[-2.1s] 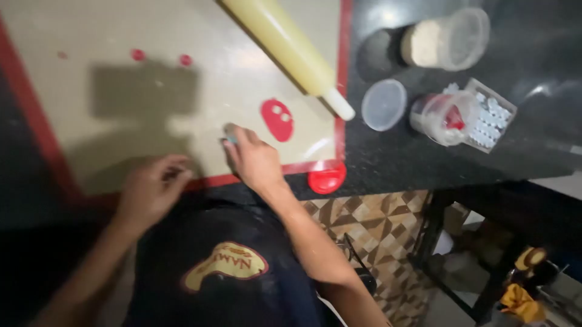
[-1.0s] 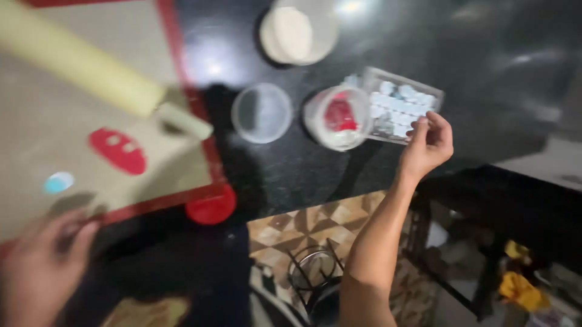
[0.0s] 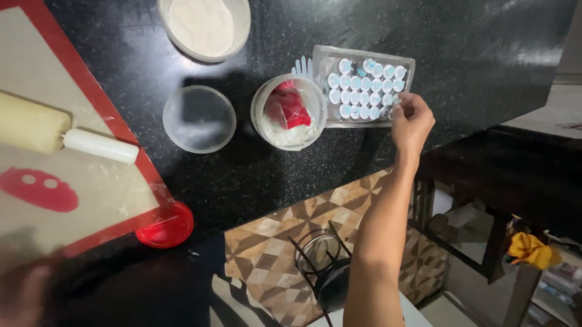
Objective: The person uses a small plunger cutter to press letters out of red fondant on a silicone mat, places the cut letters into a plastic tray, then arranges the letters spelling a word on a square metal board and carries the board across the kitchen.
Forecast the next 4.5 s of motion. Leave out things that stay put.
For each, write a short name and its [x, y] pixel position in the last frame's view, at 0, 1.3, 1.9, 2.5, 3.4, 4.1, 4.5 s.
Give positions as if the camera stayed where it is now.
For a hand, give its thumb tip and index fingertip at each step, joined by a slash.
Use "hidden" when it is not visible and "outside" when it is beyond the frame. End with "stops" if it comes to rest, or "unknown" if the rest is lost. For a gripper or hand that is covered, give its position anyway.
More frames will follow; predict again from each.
left hand: [67, 267]/[62, 246] [178, 236]/[194, 227] [157, 233]/[160, 212] [168, 239]/[165, 212] [171, 239]/[166, 212] [167, 242]/[163, 215] [174, 243]/[167, 216]
right hand: [398, 107]/[401, 96] [306, 166]/[310, 162] [365, 74]/[368, 65] [359, 78]/[363, 65] [360, 78]/[363, 65] [398, 92]/[399, 84] [393, 119]/[394, 114]

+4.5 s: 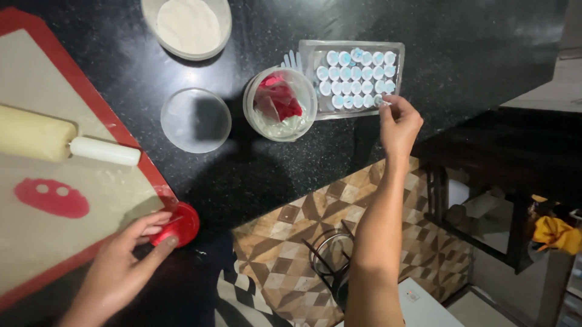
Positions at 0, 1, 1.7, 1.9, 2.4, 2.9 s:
right hand: [384, 104]/[385, 98] [390, 104]/[398, 92] [383, 108]/[393, 95] [381, 108]/[391, 95] [383, 112]/[397, 97] [369, 124]/[382, 116]

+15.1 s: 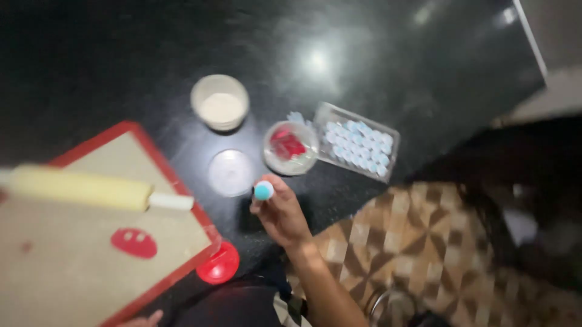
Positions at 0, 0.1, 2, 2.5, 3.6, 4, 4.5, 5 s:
white and blue plunger cutter: [264, 191] [218, 228] outside outside outside outside [108, 259] [157, 240]
right hand: [269, 193]/[262, 180] [231, 228]/[226, 213] outside outside outside outside [109, 265]/[110, 256] [156, 244]/[160, 234]

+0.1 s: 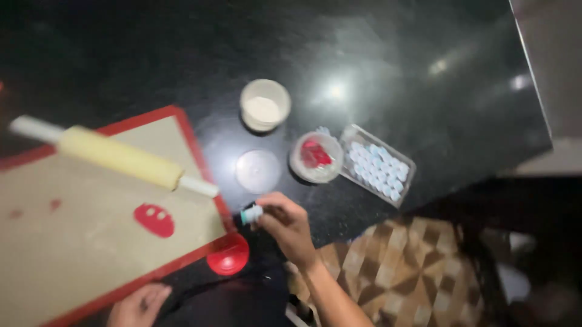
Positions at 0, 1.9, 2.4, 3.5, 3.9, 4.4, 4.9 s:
white and blue plunger cutter: [251, 214] outside outside outside outside [130, 230] [179, 220]
right hand: [263, 216]/[261, 202] outside outside outside outside [130, 235]/[132, 227] [178, 223]/[183, 215]

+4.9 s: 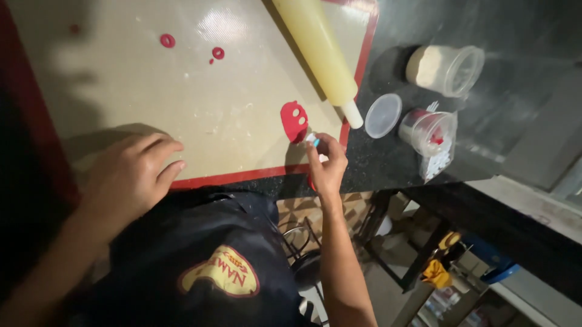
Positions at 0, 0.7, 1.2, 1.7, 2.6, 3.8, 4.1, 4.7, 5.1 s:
white and blue plunger cutter: [312, 139] [304, 134] hidden hidden [299, 132] hidden hidden [307, 142] [323, 149]
left hand: [183, 165]/[178, 149] [209, 159]/[208, 142] [195, 126]/[185, 124] [283, 144]/[281, 135] [287, 141]/[289, 134] [297, 135]/[293, 135] [285, 150]/[276, 147] [278, 146]/[290, 135] [281, 156]/[288, 140]
right hand: [311, 143]/[318, 136] [300, 134]/[306, 127] [305, 142]/[303, 127] [300, 133]/[304, 125] [300, 138]/[304, 128] [298, 144]/[302, 126] [299, 145]/[299, 125] [303, 146]/[308, 136] [329, 157]/[324, 145]

